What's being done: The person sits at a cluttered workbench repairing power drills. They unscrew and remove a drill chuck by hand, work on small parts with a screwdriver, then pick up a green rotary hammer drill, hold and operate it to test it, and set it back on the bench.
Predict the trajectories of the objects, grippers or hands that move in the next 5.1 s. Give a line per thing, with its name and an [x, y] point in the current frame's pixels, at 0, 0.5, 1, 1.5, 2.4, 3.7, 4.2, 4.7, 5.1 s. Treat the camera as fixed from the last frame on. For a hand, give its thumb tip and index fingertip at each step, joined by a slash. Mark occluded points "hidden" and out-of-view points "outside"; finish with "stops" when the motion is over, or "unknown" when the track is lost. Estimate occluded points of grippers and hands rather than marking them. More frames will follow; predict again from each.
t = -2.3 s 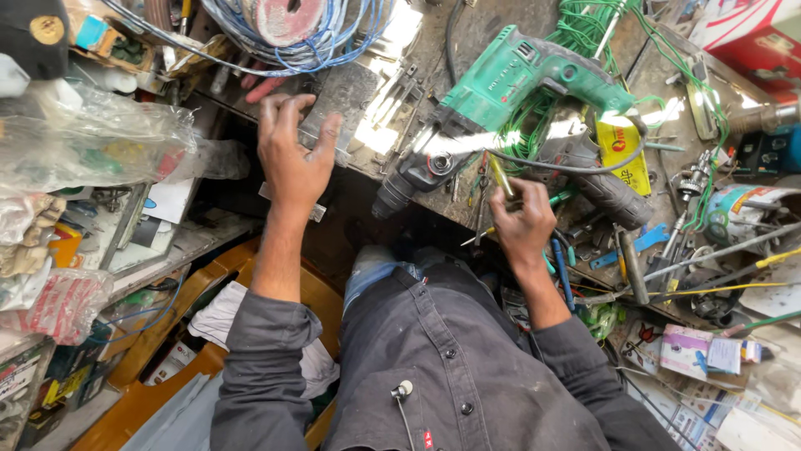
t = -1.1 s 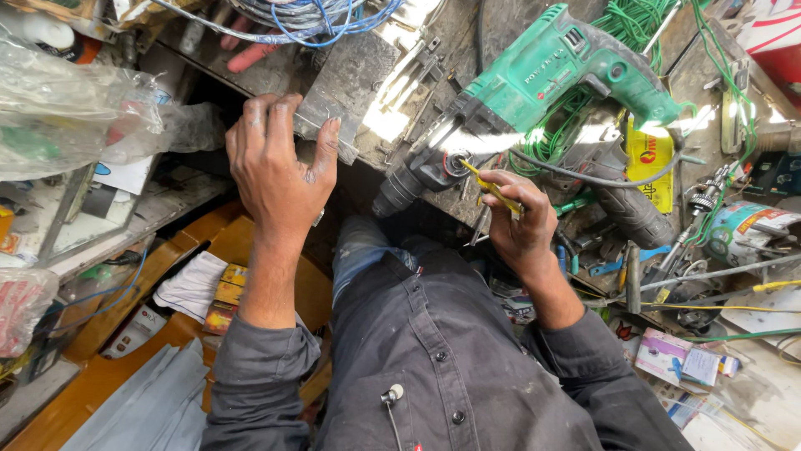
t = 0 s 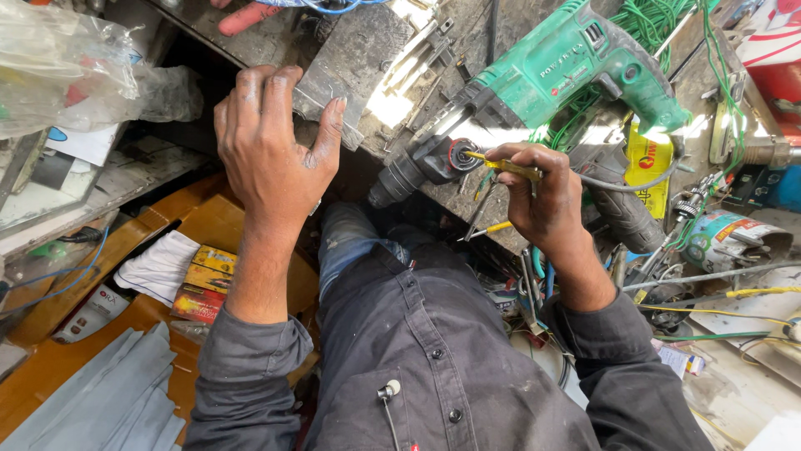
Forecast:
green rotary hammer drill: [528, 85] [528, 85] [528, 85] [528, 85] [528, 85] [522, 82] [505, 56] [486, 26] [485, 52]
small yellow screwdriver: [503, 165] [502, 179] [498, 175] [506, 185] [502, 185] [506, 212] stops
left hand: [338, 106]/[295, 78] [338, 106]/[296, 78] [337, 106]/[295, 78] [339, 107]/[297, 80] [339, 104]/[297, 73] [432, 195]/[411, 126] [426, 188]/[406, 134] [424, 195]/[397, 145] [425, 190]/[401, 142]
right hand: [503, 164]/[524, 158] [499, 178]/[516, 175] [499, 175]/[516, 174] [517, 189]/[533, 195] [521, 194]/[534, 200] [611, 169]/[645, 165] [637, 73]/[681, 55] [681, 48]/outside [503, 86]/[523, 45]

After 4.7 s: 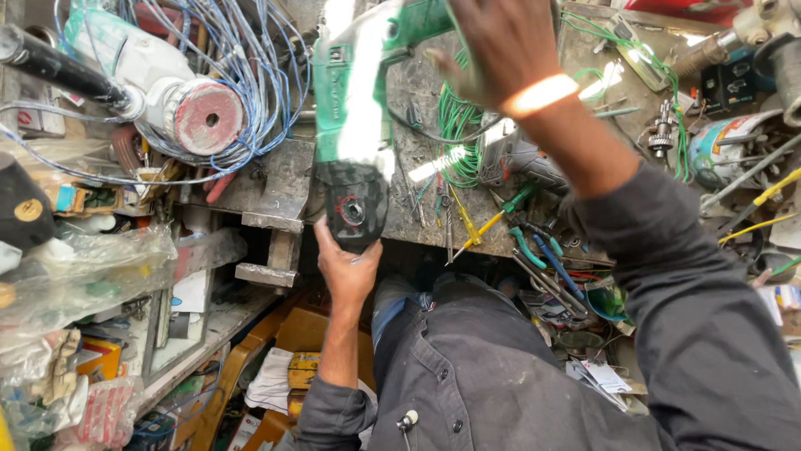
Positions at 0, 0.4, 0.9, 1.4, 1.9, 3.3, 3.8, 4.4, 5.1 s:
green rotary hammer drill: [350, 110] [375, 121] [402, 119] [403, 121] [385, 126] [387, 129] [389, 130] [399, 135] [399, 135]
round drill mode selector knob: hidden hidden [451, 155] [450, 197] [412, 216] [377, 198] [379, 197] [398, 197] [404, 197]
left hand: [377, 235]/[337, 210] [388, 231]/[353, 206] [392, 227]/[355, 195] [398, 229]/[355, 195] [403, 225]/[396, 217] [359, 253]/[344, 237] [366, 246]/[351, 231] [383, 209]/[390, 194] [388, 206]/[400, 196]
right hand: [447, 57]/[453, 5] [419, 130]/[413, 98] [451, 177]/[451, 145] [464, 204]/[448, 177] [425, 229]/[415, 197] [387, 204]/[375, 195] [391, 208]/[379, 192] [408, 210]/[406, 171] [410, 209]/[412, 193]

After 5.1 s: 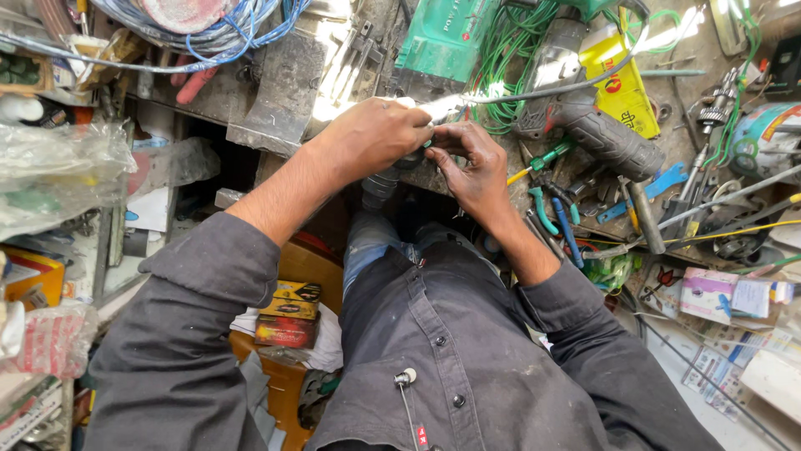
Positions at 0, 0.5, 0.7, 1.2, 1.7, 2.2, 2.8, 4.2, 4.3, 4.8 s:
small yellow screwdriver: hidden [475, 146] [475, 146] [472, 198] [469, 179] [461, 174] [445, 162] [476, 153] [472, 151] [462, 158]
round drill mode selector knob: [427, 135] [421, 144] [417, 142] [417, 142] [416, 141] [416, 140] [405, 137] [416, 139] stops
left hand: [406, 144]/[421, 134] [404, 143]/[410, 138] [391, 140]/[406, 134] [381, 143]/[407, 133] [395, 141]/[414, 131] [391, 140]/[417, 128] [376, 140]/[404, 126] [392, 137]/[417, 127] stops
right hand: [430, 151]/[438, 132] [427, 157]/[435, 141] [477, 165]/[490, 152] [460, 190]/[466, 174] [443, 179]/[437, 164] [432, 173]/[424, 163] [415, 171]/[411, 163] [445, 165]/[439, 159] [443, 160]/[438, 157] [443, 156]/[433, 149]

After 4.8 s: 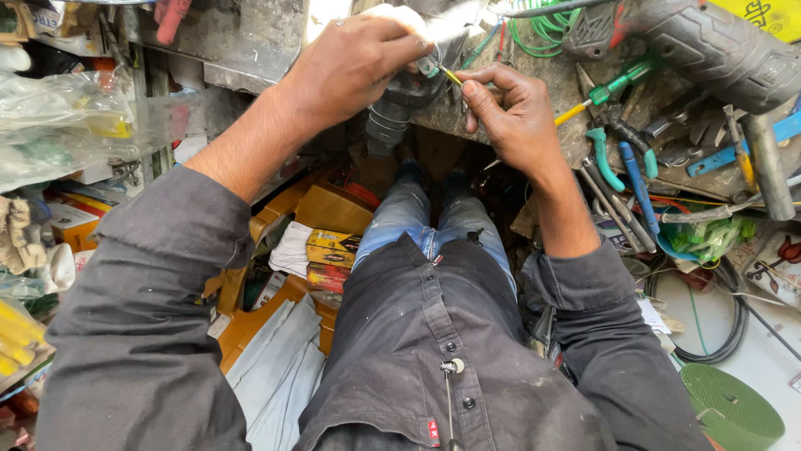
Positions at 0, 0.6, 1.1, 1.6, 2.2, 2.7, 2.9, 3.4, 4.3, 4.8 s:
green rotary hammer drill: [419, 50] [419, 50] [419, 50] [419, 50] [419, 50] [419, 50] [419, 50] [419, 50] outside outside
small yellow screwdriver: [456, 80] [451, 98] [447, 97] [436, 95] [445, 94] [446, 96] [448, 105] [518, 66] hidden hidden
round drill mode selector knob: [427, 64] [429, 63] [426, 63] [415, 61] [426, 67] [430, 63] hidden hidden [416, 57] [409, 48]
left hand: [401, 63]/[427, 47] [404, 63]/[426, 47] [401, 65]/[430, 51] [387, 69]/[409, 54] [400, 68]/[412, 63] [420, 63]/[424, 43] [415, 66]/[411, 43] [421, 53]/[418, 49] [418, 111]/[392, 59] [422, 115]/[374, 64]
right hand: [465, 87]/[456, 79] [462, 109]/[450, 97] [455, 106]/[449, 95] [441, 101]/[437, 90] [453, 101]/[448, 92] [455, 104]/[449, 92] [462, 117]/[456, 102] [522, 95]/[533, 67] [429, 55]/[444, 54] [444, 76]/[450, 67]

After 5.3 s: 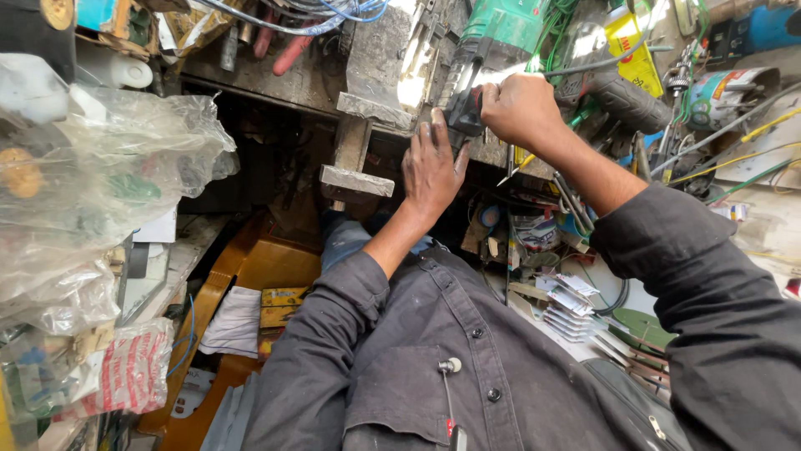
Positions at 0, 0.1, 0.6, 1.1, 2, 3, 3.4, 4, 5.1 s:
green rotary hammer drill: [503, 23] [502, 30] [510, 17] [526, 13] [550, 8] [542, 5] [540, 8] [506, 27] [714, 77]
green electrical wire: hidden hidden hidden [719, 58] [725, 62] [697, 56] [766, 46] [758, 75] [704, 82]
left hand: [468, 144]/[434, 107] [468, 146]/[434, 108] [471, 164]/[430, 111] [465, 207]/[448, 167] [533, 149]/[523, 125] [511, 151]/[499, 133] [527, 111]/[512, 66] [564, 9]/outside [746, 52]/outside
right hand: [487, 83]/[506, 107] [488, 84]/[506, 109] [499, 102]/[499, 124] [516, 176]/[510, 177] [721, 88]/[705, 90] [680, 98]/[685, 88] [741, 101]/[746, 73] [781, 96]/[764, 90] [764, 103]/[744, 107]

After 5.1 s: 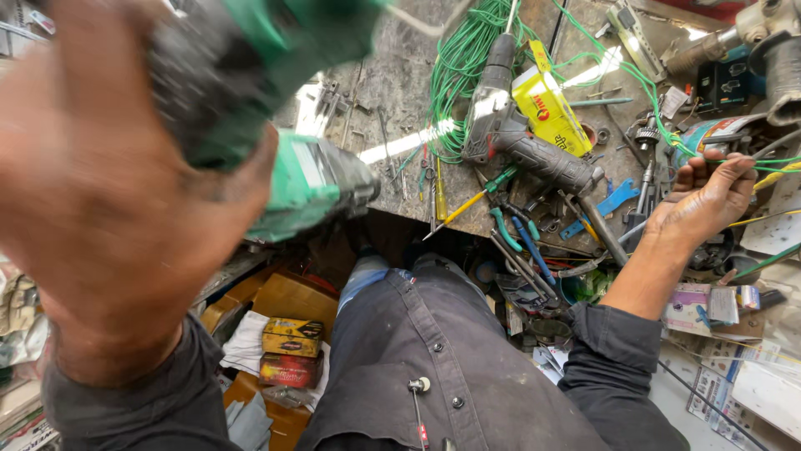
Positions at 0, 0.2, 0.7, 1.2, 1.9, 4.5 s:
green rotary hammer drill: [269, 169] [285, 127] [347, 131] [373, 160] [385, 157] [384, 164]
green electrical wire: [668, 135] [675, 138] [687, 132] [694, 119] [732, 84] [724, 51]
left hand: [254, 153]/[182, 67] [252, 79]/[174, 17] [335, 145]/[289, 144] [365, 219]/[357, 210] [364, 219]/[357, 212] [382, 213]/[374, 205]
right hand: [749, 159]/[729, 163] [754, 155]/[736, 157] [770, 152]/[753, 152] [771, 131]/[753, 135] outside outside

